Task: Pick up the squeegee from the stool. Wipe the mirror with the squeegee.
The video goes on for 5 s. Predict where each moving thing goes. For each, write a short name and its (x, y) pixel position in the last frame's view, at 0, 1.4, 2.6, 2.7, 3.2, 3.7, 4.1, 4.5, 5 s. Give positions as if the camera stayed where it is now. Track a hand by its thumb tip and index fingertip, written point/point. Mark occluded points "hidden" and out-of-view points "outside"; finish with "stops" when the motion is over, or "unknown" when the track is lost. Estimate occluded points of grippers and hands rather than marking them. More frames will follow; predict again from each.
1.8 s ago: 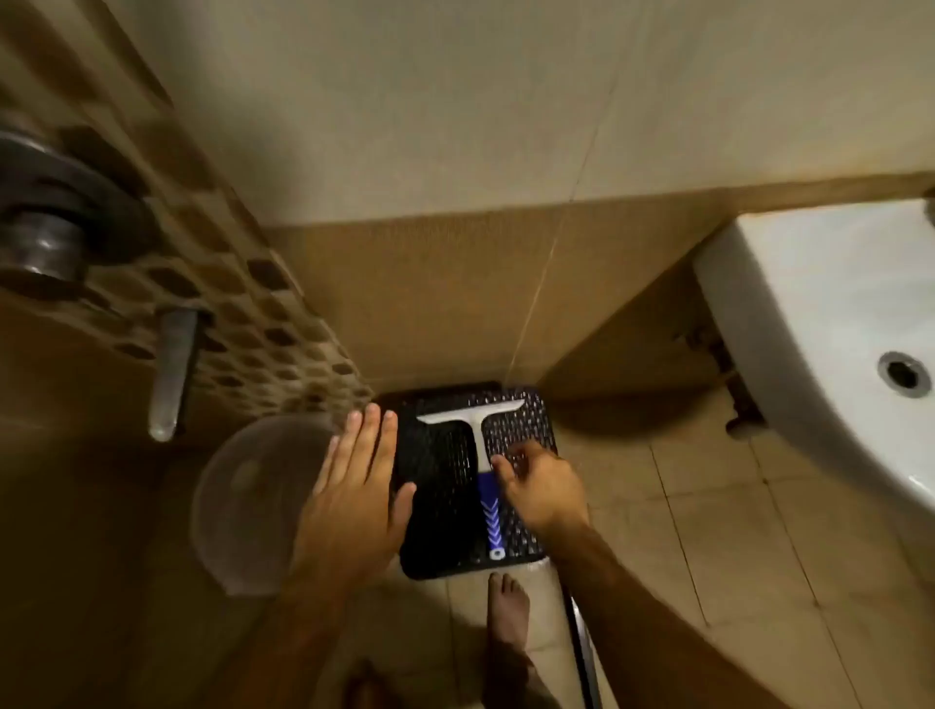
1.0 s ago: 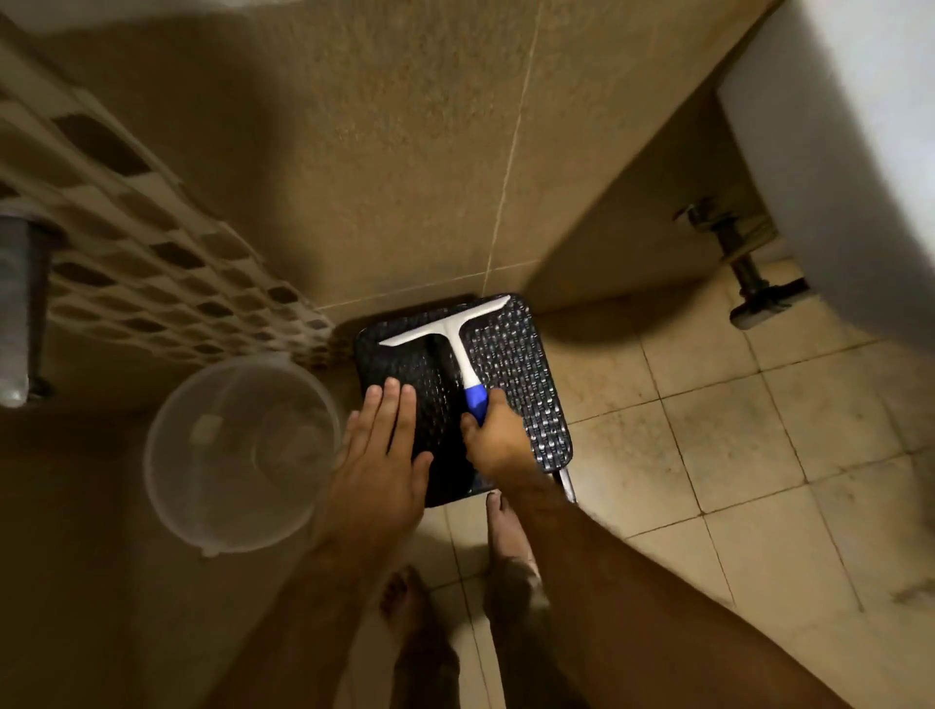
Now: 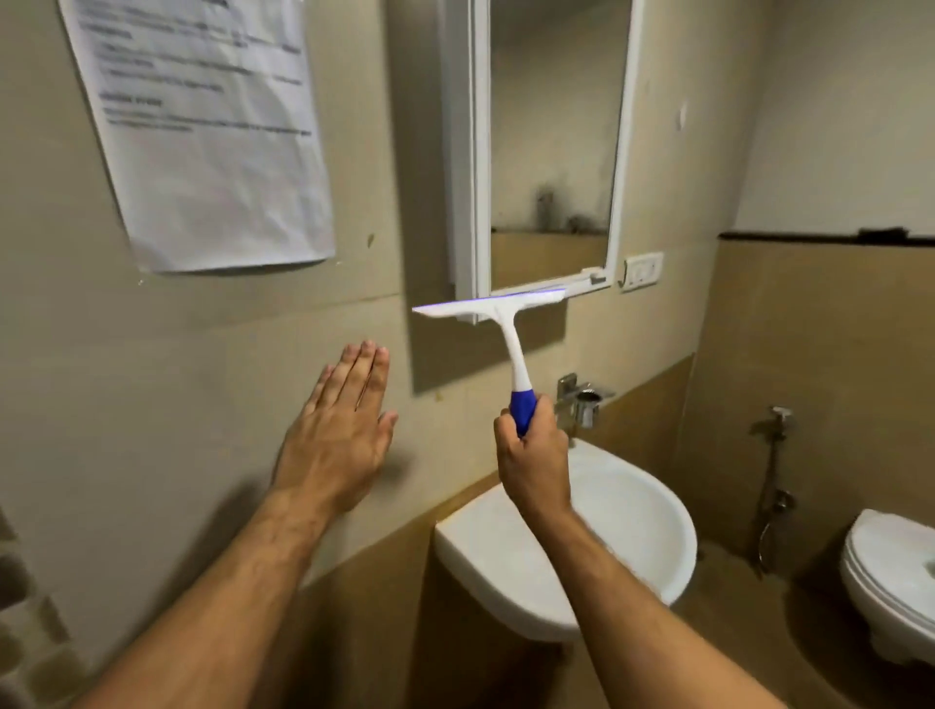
white squeegee with blue handle: (520, 374) (619, 1) (594, 13) (592, 46) (591, 61) (587, 48) (589, 38) (592, 65) (594, 88)
left hand: (388, 414)/(376, 351) outside (491, 3)/outside (492, 7)/outside (490, 15)/outside (491, 22)/outside (490, 31)/outside (489, 39)/outside (491, 47)/outside
right hand: (504, 412)/(514, 417) (615, 20)/(594, 42) (586, 37)/(572, 58) (582, 60)/(569, 93) (579, 78)/(568, 106) (578, 67)/(566, 81) (581, 57)/(559, 72) (580, 92)/(567, 110) (582, 119)/(577, 134)

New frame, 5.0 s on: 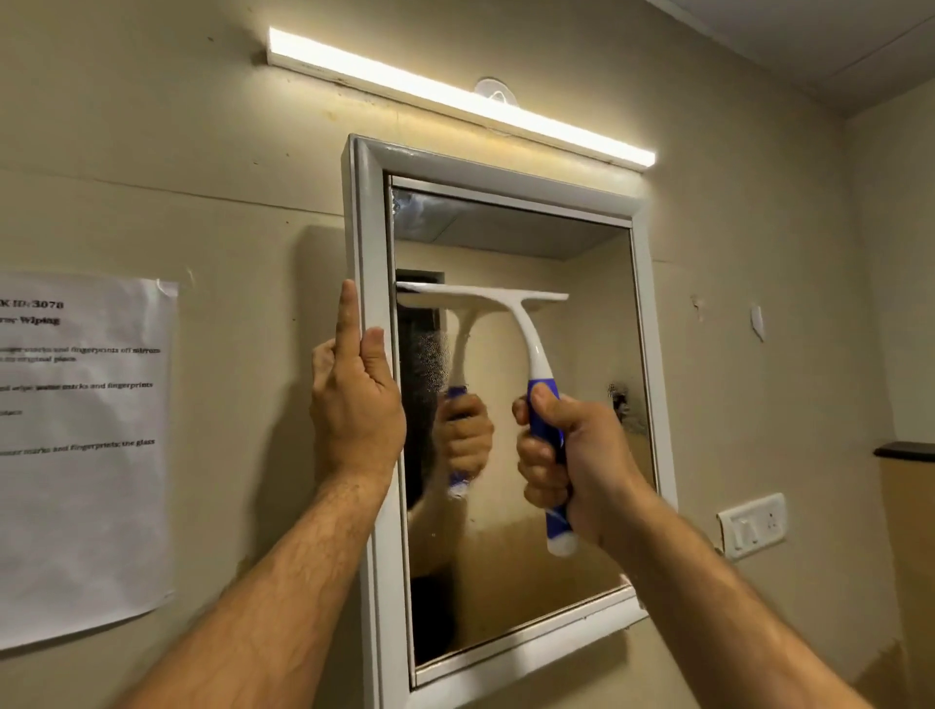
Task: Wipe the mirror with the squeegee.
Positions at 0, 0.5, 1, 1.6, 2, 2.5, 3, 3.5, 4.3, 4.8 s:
white squeegee with blue handle: (538, 364) (545, 387) (547, 427) (549, 504) (549, 484) (554, 520) (559, 560) (557, 591) (532, 311) (525, 271)
left hand: (373, 328)/(342, 279) (369, 338)/(339, 295) (367, 346)/(341, 304) (364, 356)/(337, 316) (363, 377)/(340, 337) (357, 384)/(335, 344) (360, 387)/(338, 347) (358, 391)/(335, 348) (367, 398)/(344, 352) (366, 389)/(342, 344)
right hand: (536, 400)/(524, 426) (540, 410)/(543, 456) (543, 446)/(530, 487) (545, 525)/(541, 576) (547, 508)/(541, 552) (551, 546)/(552, 602) (556, 585)/(558, 649) (556, 614)/(552, 684) (535, 329)/(519, 371) (525, 291)/(509, 326)

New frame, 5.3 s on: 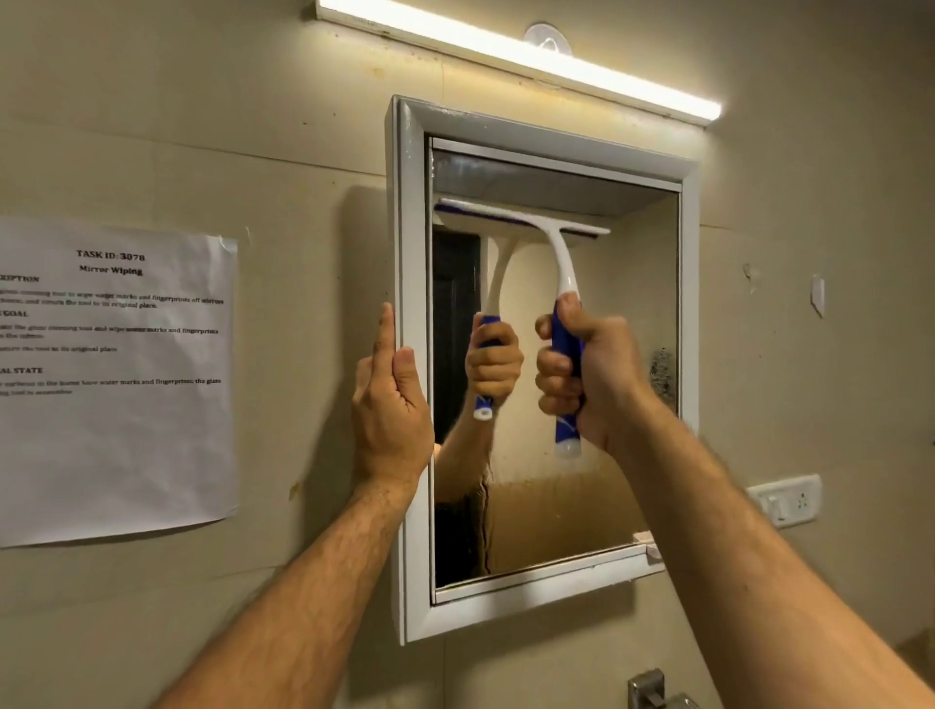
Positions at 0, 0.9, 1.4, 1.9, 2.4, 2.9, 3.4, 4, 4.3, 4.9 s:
white squeegee with blue handle: (565, 284) (564, 482) (560, 519) (553, 570) (562, 557) (565, 586) (562, 593) (568, 593) (574, 625) (570, 599)
left hand: (401, 350)/(379, 309) (393, 357)/(408, 379) (395, 404)/(409, 432) (385, 485)/(414, 524) (381, 485)/(399, 499) (383, 486)/(410, 491) (384, 487)/(406, 500) (383, 488)/(407, 488) stops
right hand: (568, 306)/(546, 340) (577, 483)/(545, 547) (572, 518)/(541, 584) (563, 588)/(543, 624) (572, 572)/(543, 607) (575, 600)/(546, 639) (572, 612)/(541, 653) (580, 607)/(544, 642) (583, 640)/(548, 680) (583, 614)/(552, 653)

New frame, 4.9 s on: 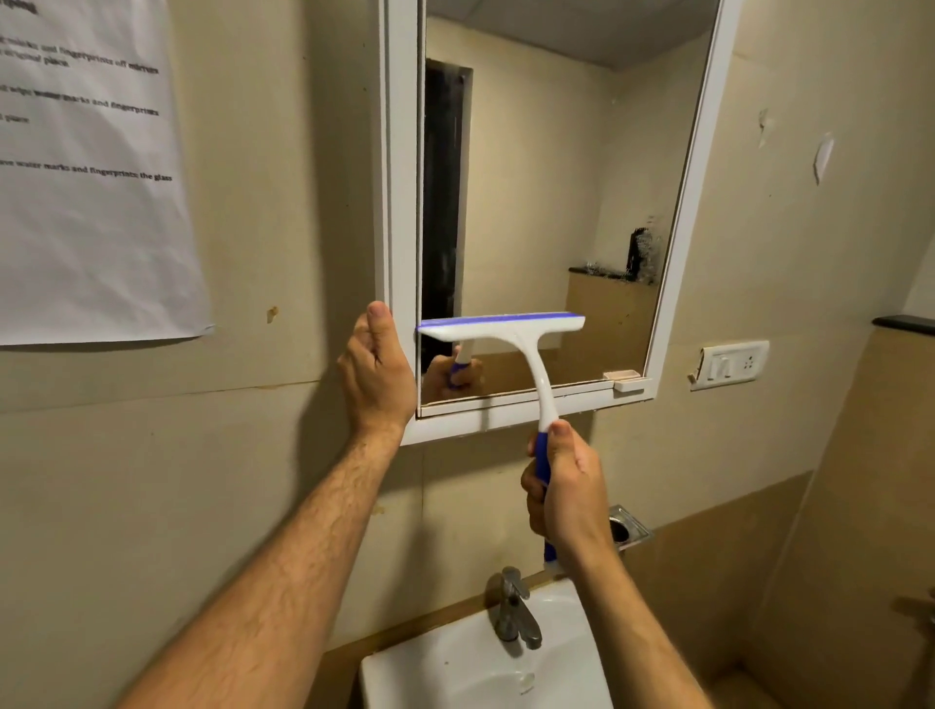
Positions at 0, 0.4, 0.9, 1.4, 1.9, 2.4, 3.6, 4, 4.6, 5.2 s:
white squeegee with blue handle: (548, 409) (548, 418) (552, 415) (554, 421) (560, 429) (561, 401) (559, 372) (558, 366) (553, 388) (546, 453)
right hand: (559, 420)/(527, 451) (558, 428)/(528, 462) (560, 431)/(533, 460) (563, 435)/(536, 465) (568, 443)/(542, 478) (567, 414)/(540, 453) (567, 382)/(537, 416) (565, 376)/(535, 417) (556, 400)/(531, 435) (553, 470)/(537, 507)

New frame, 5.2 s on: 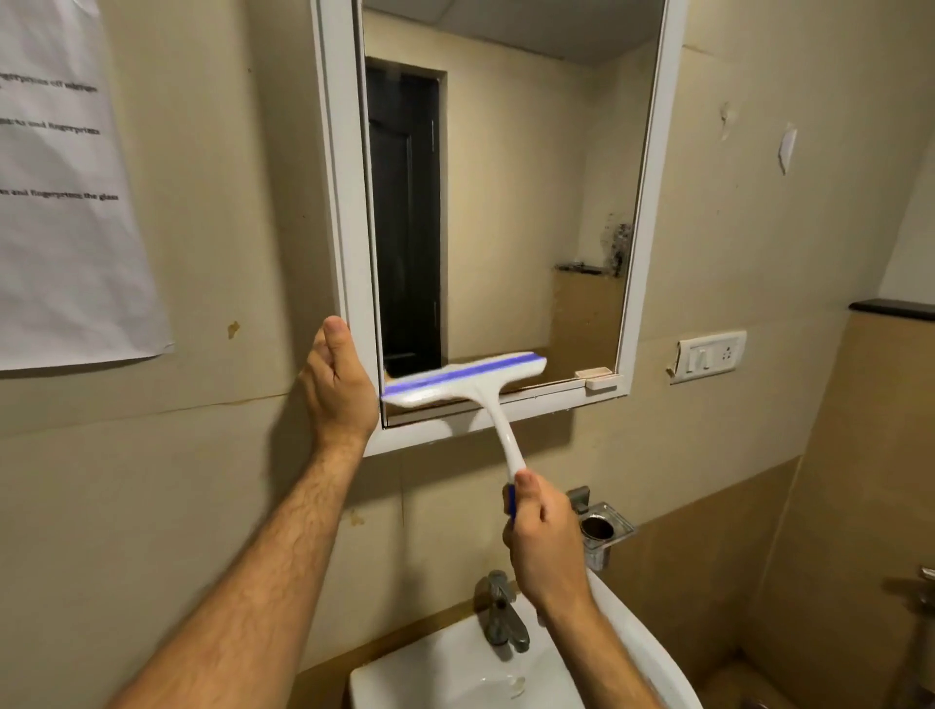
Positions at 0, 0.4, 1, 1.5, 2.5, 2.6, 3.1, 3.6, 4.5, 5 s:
white squeegee with blue handle: (513, 456) (519, 455) (566, 212) (579, 107) (649, 63) (642, 67) (647, 83) (642, 96) (639, 164) (633, 203)
left hand: (325, 321)/(344, 327) (324, 317)/(343, 331) outside outside outside outside outside outside outside (353, 23)/outside
right hand: (519, 472)/(505, 511) (531, 471)/(515, 509) (575, 217)/(540, 264) (595, 101)/(558, 158) (664, 63)/(618, 113) (659, 61)/(609, 118) (665, 76)/(612, 137) (653, 100)/(615, 157) (650, 170)/(615, 227) (646, 206)/(610, 261)

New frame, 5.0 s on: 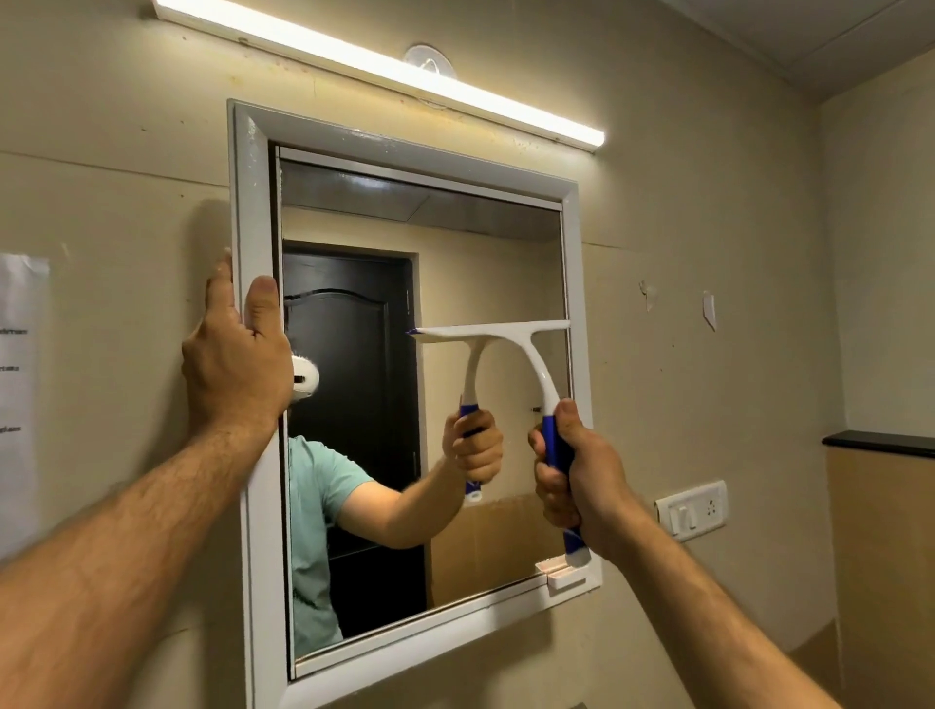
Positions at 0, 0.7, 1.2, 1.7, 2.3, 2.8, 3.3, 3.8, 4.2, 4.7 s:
white squeegee with blue handle: (549, 398) (557, 478) (557, 484) (561, 513) (559, 512) (551, 495) (555, 535) (574, 591) (567, 598) (571, 640)
left hand: (263, 275)/(218, 248) (261, 278)/(220, 252) (259, 279)/(217, 252) (260, 281)/(218, 254) (259, 307)/(221, 284) (259, 311)/(219, 288) (259, 314)/(219, 289) (254, 324)/(217, 296) (256, 340)/(219, 308) (255, 371)/(223, 337)
right hand: (563, 400)/(536, 456) (570, 481)/(543, 542) (568, 484)/(544, 550) (570, 515)/(548, 583) (572, 515)/(546, 585) (565, 495)/(537, 565) (570, 536)/(547, 610) (588, 592)/(569, 664) (583, 601)/(562, 679) (586, 644)/outside

